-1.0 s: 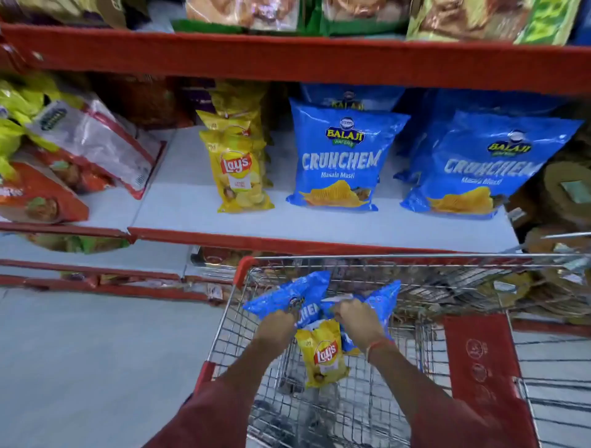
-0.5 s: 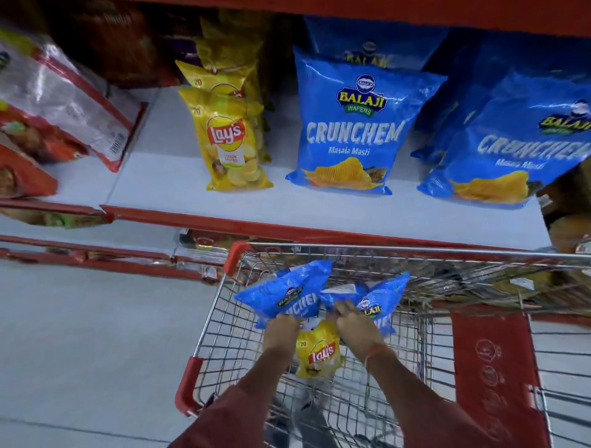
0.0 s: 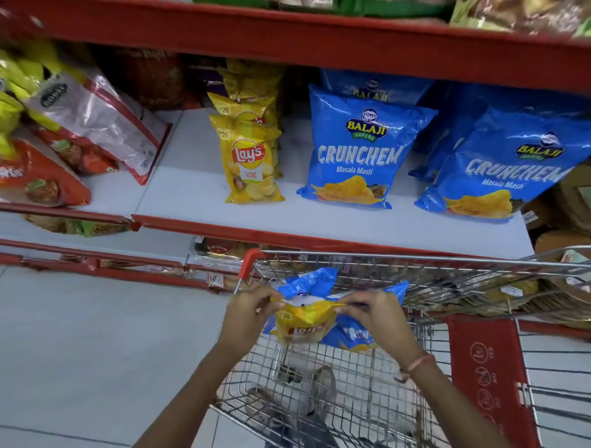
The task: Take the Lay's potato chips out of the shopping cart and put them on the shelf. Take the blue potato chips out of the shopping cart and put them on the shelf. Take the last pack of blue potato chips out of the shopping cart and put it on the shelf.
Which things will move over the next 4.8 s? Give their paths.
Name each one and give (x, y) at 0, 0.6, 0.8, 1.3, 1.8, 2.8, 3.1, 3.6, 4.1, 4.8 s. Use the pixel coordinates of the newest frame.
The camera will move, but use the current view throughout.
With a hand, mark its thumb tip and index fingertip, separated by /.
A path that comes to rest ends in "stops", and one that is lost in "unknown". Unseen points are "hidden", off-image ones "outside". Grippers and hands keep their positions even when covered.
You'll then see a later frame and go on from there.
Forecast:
yellow Lay's chip bag: (306, 321) (262, 179) (261, 181) (257, 186) stops
blue Balaji Crunchem chip bag: (303, 287) (303, 287) (303, 287) (303, 287) (298, 308) (394, 216) (401, 201) (400, 192) stops
blue Balaji Crunchem chip bag: (358, 325) (358, 325) (358, 325) (358, 325) (358, 325) (358, 325) (358, 325) (358, 325) (369, 318) (389, 312)
left hand: (281, 306)/(283, 302) (225, 144)/(226, 140) (229, 146)/(228, 140) (255, 251)/(248, 241) (254, 303)/(258, 301) (312, 154)/(320, 146) (334, 133)/(337, 128) (333, 143)/(327, 130) (332, 304)/(333, 297) (341, 328)/(355, 303)
right hand: (338, 309)/(338, 303) (302, 150)/(303, 144) (292, 150)/(295, 145) (308, 232)/(307, 226) (352, 302)/(339, 284) (493, 160)/(493, 153) (491, 145)/(487, 141) (481, 147)/(485, 133) (418, 320)/(402, 294) (472, 334)/(458, 303)

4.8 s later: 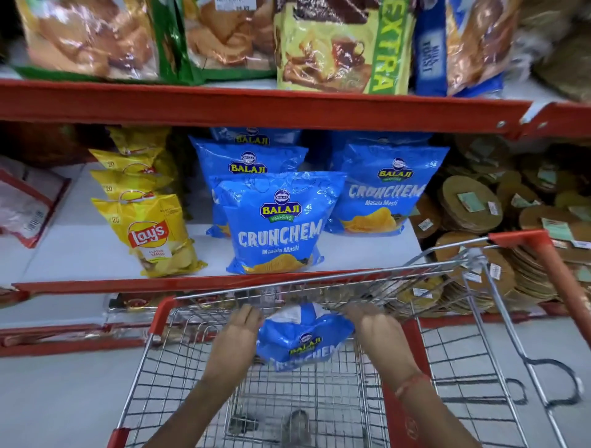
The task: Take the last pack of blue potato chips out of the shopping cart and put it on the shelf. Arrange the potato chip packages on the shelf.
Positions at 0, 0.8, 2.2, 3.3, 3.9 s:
yellow Lay's chip bag: (151, 236) (151, 236) (119, 240) (115, 233) (115, 233)
blue Balaji Crunchem chip bag: (277, 223) (277, 223) (277, 223) (271, 225) (260, 226)
blue Balaji Crunchem chip bag: (304, 338) (407, 211) (403, 231) stops
left hand: (253, 365)/(263, 337) (362, 180)/(353, 186) (61, 209)/(81, 203) (216, 170)/(217, 174) (220, 164)/(213, 154)
right hand: (369, 346)/(353, 318) (507, 151)/(496, 148) (176, 200)/(163, 200) (320, 167)/(316, 168) (315, 169)/(312, 154)

